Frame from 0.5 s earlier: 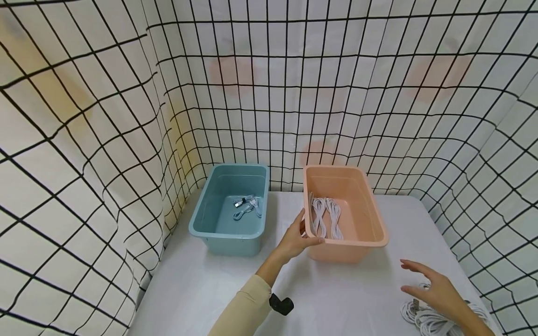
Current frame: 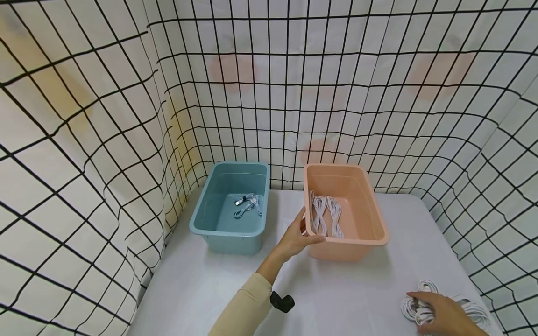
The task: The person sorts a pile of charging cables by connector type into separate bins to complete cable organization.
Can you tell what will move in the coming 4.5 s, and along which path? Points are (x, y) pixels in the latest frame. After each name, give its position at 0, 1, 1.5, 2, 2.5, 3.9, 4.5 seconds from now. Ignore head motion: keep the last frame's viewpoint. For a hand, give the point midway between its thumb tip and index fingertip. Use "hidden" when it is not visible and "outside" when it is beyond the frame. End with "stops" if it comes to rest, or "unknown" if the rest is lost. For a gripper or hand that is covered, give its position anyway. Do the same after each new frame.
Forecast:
white coiled charging cable: (437, 310) (430, 302) (429, 299) (432, 293) (434, 271) (418, 222) (401, 208)
right hand: (412, 311) (407, 294) (405, 291) (408, 282) (412, 257) (394, 210) (378, 196)

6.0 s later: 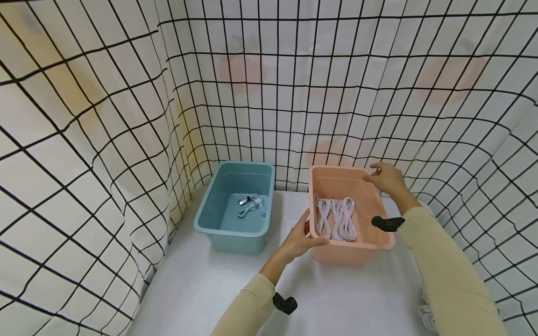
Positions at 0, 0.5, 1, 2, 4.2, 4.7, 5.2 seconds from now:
white coiled charging cable: (430, 317) (430, 317) (430, 317) (430, 317) hidden (456, 299) (455, 285)
right hand: (370, 170) (369, 176) (374, 181) (406, 208) unknown

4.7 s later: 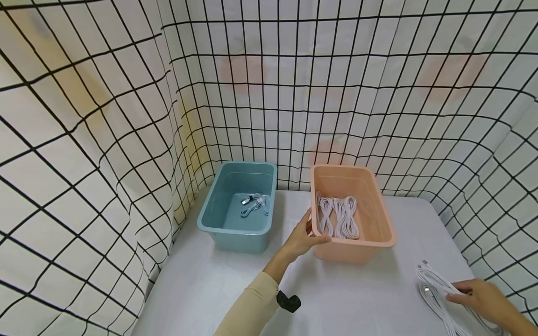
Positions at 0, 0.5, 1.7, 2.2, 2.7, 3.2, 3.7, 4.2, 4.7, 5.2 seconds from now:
white coiled charging cable: (457, 294) (456, 280) (439, 231) (411, 206) (384, 194) (339, 217) stops
right hand: (448, 292) (448, 278) (431, 229) (401, 203) (378, 190) (356, 176) (358, 189) (366, 195) (380, 200) (407, 212)

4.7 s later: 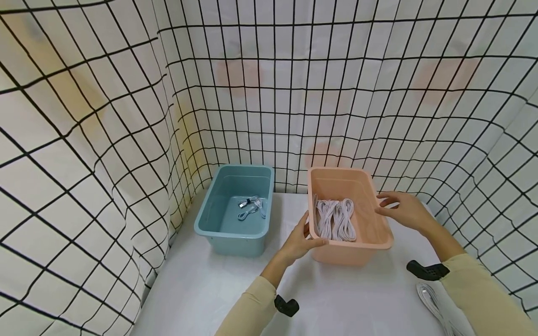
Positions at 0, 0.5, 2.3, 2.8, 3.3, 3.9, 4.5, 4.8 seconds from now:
white coiled charging cable: (441, 317) (441, 317) hidden hidden (445, 299) (448, 276) (443, 255) (436, 238)
right hand: (377, 202) (403, 213) unknown

